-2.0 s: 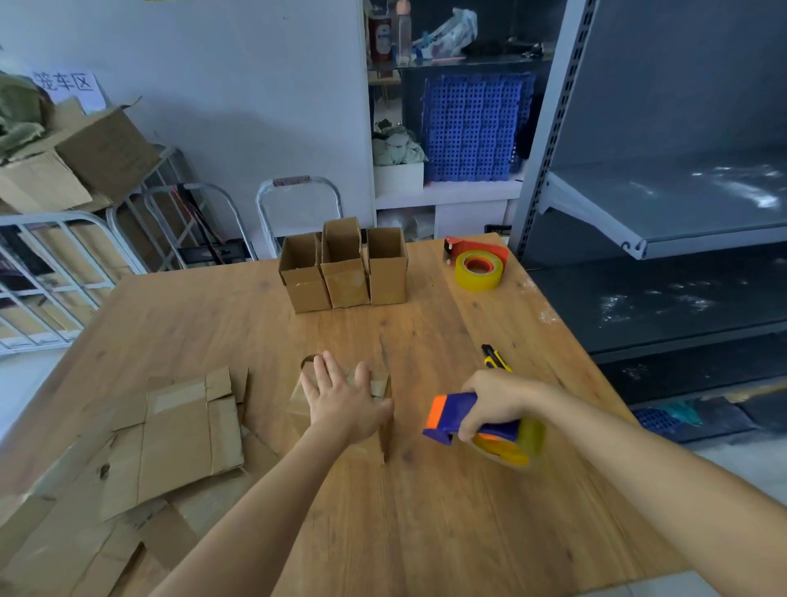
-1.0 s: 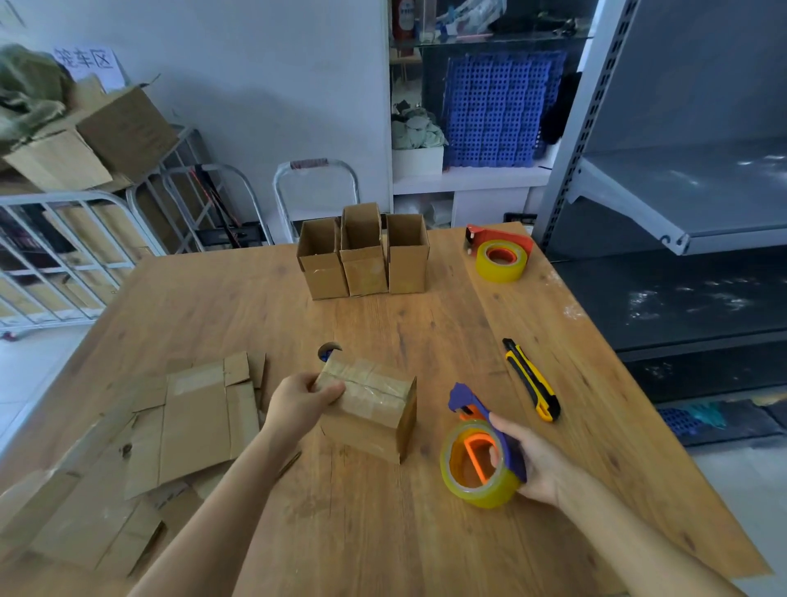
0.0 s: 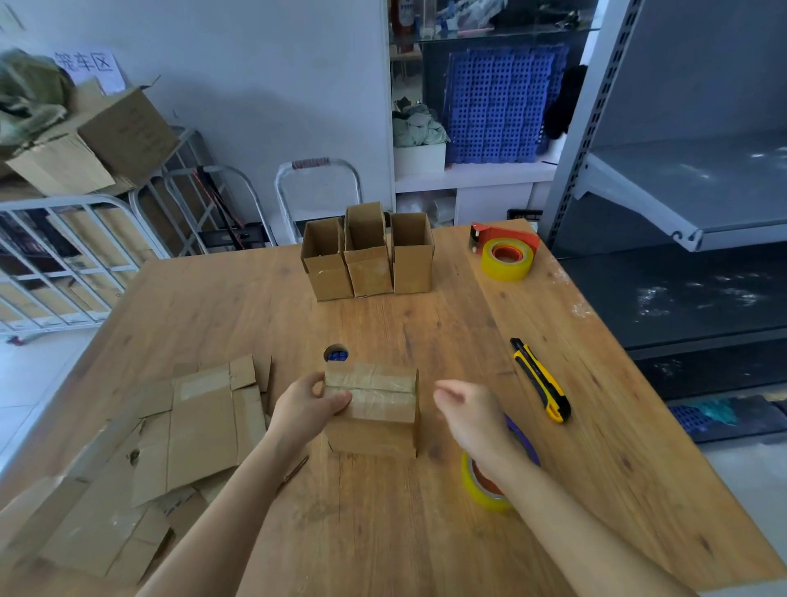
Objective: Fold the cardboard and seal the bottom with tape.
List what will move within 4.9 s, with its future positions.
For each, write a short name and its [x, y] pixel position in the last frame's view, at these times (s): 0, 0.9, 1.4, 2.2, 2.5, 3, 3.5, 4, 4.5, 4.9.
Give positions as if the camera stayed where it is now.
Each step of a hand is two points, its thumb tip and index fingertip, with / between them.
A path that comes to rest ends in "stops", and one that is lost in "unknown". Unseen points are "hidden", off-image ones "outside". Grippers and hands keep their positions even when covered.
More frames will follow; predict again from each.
small cardboard box: [371, 409] [376, 377] [350, 376] [274, 274] [282, 264] stops
small cardboard box with flaps: [200, 428] [200, 428] [200, 428] [200, 428] [200, 428] [195, 424] [252, 384] [379, 425] [394, 433] [379, 430]
left hand: [348, 388]/[332, 373] [315, 353]/[332, 361] [320, 374]/[313, 373] [206, 323]/[184, 305] [195, 349]/[185, 330] [153, 419]/[137, 413] [231, 404]/[219, 387] [351, 391]/[341, 369] [345, 410]/[342, 381] [344, 414]/[365, 420]
right hand: [438, 393]/[432, 393] [427, 414]/[429, 405] [377, 364]/[387, 369] [270, 277]/[279, 279] [279, 264]/[284, 278] [255, 398]/[261, 406] [291, 365]/[291, 358] [379, 417]/[363, 405] [427, 374]/[425, 388] [416, 369]/[417, 366]

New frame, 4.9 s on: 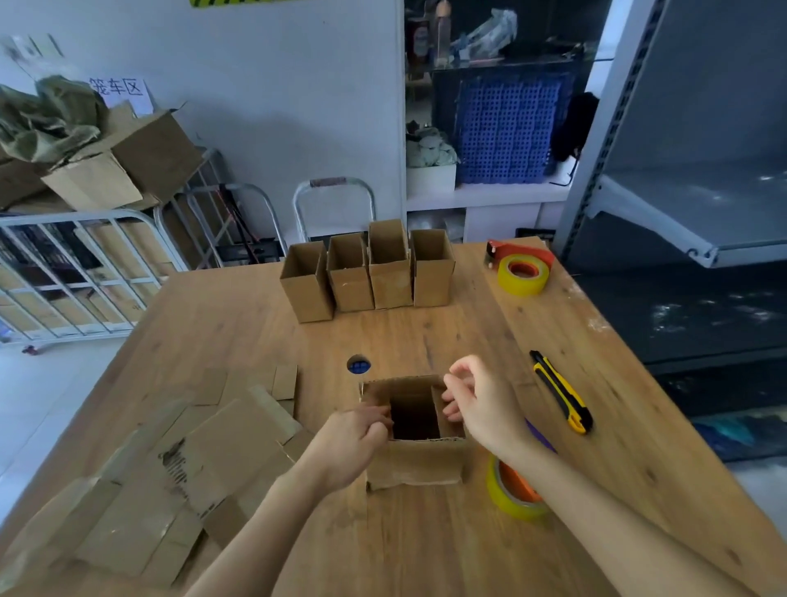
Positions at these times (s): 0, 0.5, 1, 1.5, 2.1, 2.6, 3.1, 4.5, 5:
blue and orange tape dispenser: [518, 482] [518, 482] [518, 482] [518, 482] [520, 462] [527, 448] [479, 390] [463, 395] [465, 398]
small cardboard box with flaps: [413, 433] [407, 433] [409, 434] [412, 438] [423, 446] [423, 447] [408, 452] [371, 481] [371, 481]
left hand: [379, 417]/[397, 424] [394, 421]/[396, 428] [385, 432]/[385, 389] [397, 430]/[399, 433] [390, 446]/[401, 434] [393, 433]/[403, 422] [399, 424]/[406, 422] [417, 387]/[428, 391] [419, 376]/[428, 388]
right hand: [448, 375]/[448, 373] [436, 421]/[440, 409] [433, 430]/[441, 381] [444, 431]/[433, 407] [524, 459]/[541, 449] [533, 447]/[537, 431] [491, 412]/[484, 371] [471, 419]/[466, 371] [472, 421]/[466, 373]

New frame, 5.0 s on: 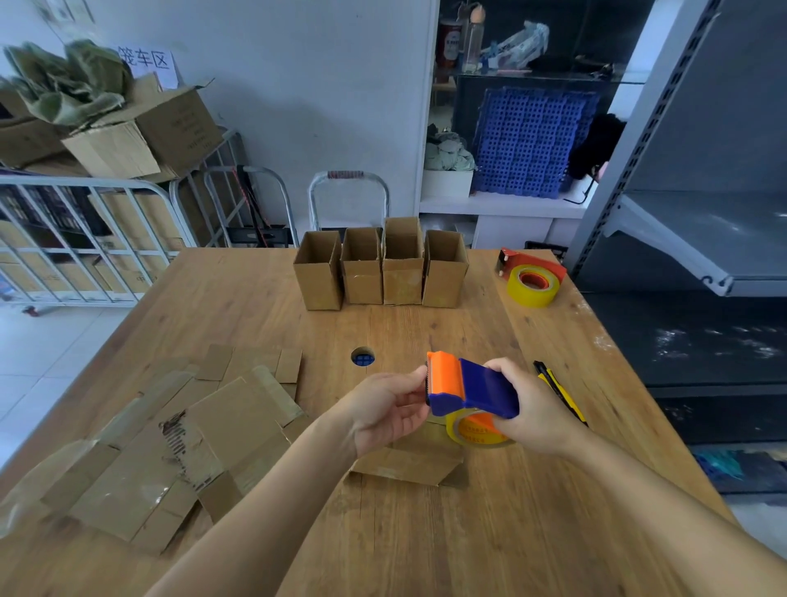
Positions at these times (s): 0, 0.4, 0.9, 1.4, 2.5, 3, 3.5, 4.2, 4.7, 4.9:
blue and orange tape dispenser: [473, 398] [473, 396] [477, 397] [484, 396] [489, 382] [483, 385] [487, 396] [517, 398] [517, 409] [513, 409]
left hand: [430, 371]/[438, 384] [427, 381]/[434, 385] [434, 406]/[450, 394] [421, 396]/[417, 378] [337, 353]/[344, 362] [360, 374]/[348, 382] [352, 367]/[355, 385] [400, 305]/[401, 304] [438, 280]/[436, 280] [457, 275]/[457, 276]
right hand: [477, 422]/[476, 373] [475, 419]/[475, 372] [482, 421]/[479, 372] [487, 423]/[483, 370] [498, 411]/[490, 355] [492, 407]/[478, 357] [496, 416]/[477, 370] [531, 412]/[507, 396] [535, 439]/[500, 401] [531, 431]/[500, 399]

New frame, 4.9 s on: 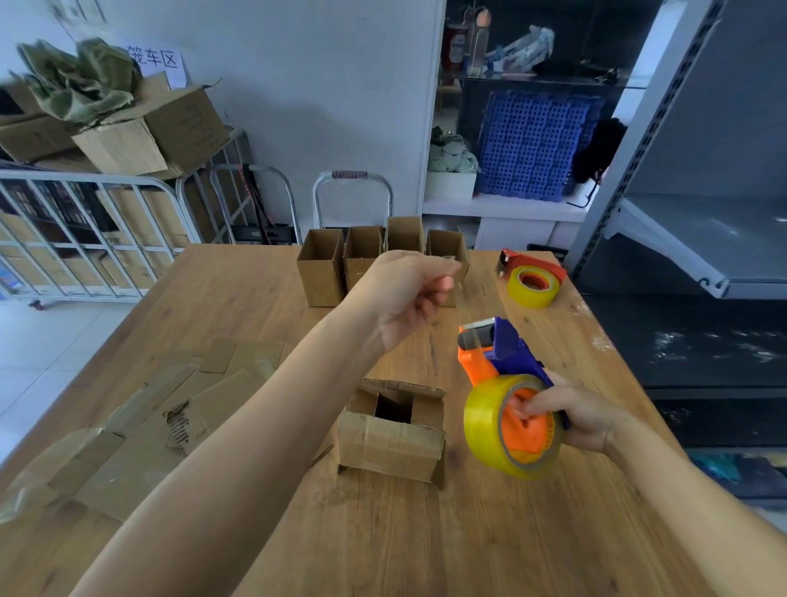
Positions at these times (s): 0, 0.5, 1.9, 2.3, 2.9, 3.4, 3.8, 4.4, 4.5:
blue and orange tape dispenser: [508, 400] [513, 370] [526, 363] [522, 364] [517, 365] [488, 375] [469, 389] [468, 416] [464, 418]
left hand: [455, 269]/[455, 270] [413, 271]/[400, 292] [397, 427]/[385, 431] [430, 444]/[412, 455] [369, 429]/[374, 441] [359, 377]/[347, 387] [345, 365]/[334, 375] [368, 406]/[338, 387] [364, 408]/[342, 389]
right hand: [525, 423]/[496, 392] [499, 415]/[524, 351] [536, 368]/[551, 367] unknown

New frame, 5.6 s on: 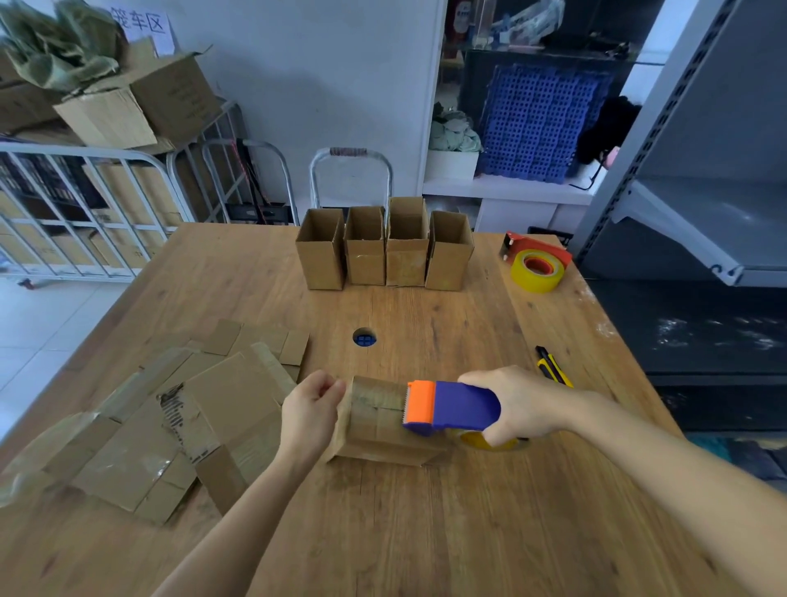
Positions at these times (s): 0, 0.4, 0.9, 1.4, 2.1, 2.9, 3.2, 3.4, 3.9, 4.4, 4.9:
blue and orange tape dispenser: [460, 411] [452, 416] [452, 415] [454, 417] [476, 422] [506, 437] [516, 429] [509, 431] [504, 433] [527, 445] [533, 437]
small cardboard box with flaps: [382, 423] [387, 431] [384, 429] [400, 432] [409, 425] [429, 429] [426, 426] stops
left hand: [337, 381]/[331, 405] [338, 400]/[337, 429] [325, 396]/[329, 381] [401, 417]/[377, 368] [399, 457]/[382, 379] [463, 414]/[410, 390] [456, 407]/[424, 395] [457, 409]/[424, 394] [450, 412]/[424, 391] [451, 418]/[425, 395] [442, 410]/[425, 400]
right hand: [486, 440]/[472, 407] [478, 444]/[462, 411] [479, 441]/[461, 411] [482, 448]/[461, 411] [508, 454]/[462, 391] [545, 459]/[493, 393] [552, 447]/[501, 385] [549, 457]/[494, 390] [526, 453]/[493, 412] [544, 460]/[524, 431] [536, 458]/[524, 422]

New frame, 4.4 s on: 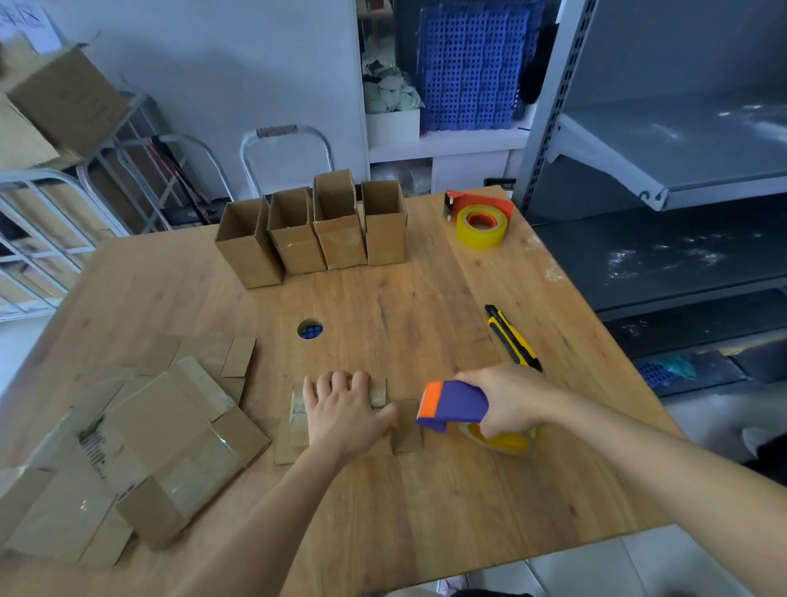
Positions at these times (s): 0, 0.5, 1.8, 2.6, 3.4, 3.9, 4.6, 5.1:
blue and orange tape dispenser: [472, 412] [478, 403] [467, 408] [405, 372] [426, 372] [426, 352] [390, 347] [390, 347]
small cardboard box with flaps: [342, 422] [344, 423] [336, 419] [344, 397] [358, 416] [355, 383] [342, 389] [338, 376]
left hand: [395, 400]/[369, 380] [387, 393]/[369, 386] [306, 388]/[293, 393] [331, 408]/[321, 359] [364, 424]/[348, 347] [361, 425]/[355, 422] [310, 387]/[314, 355] [314, 401]/[298, 355]
right hand: [489, 425]/[470, 399] [478, 426]/[466, 391] [482, 391]/[467, 387] [390, 387]/[416, 349] [411, 380]/[432, 339] [421, 370]/[438, 309] [341, 394]/[362, 378] [373, 361]/[377, 366]

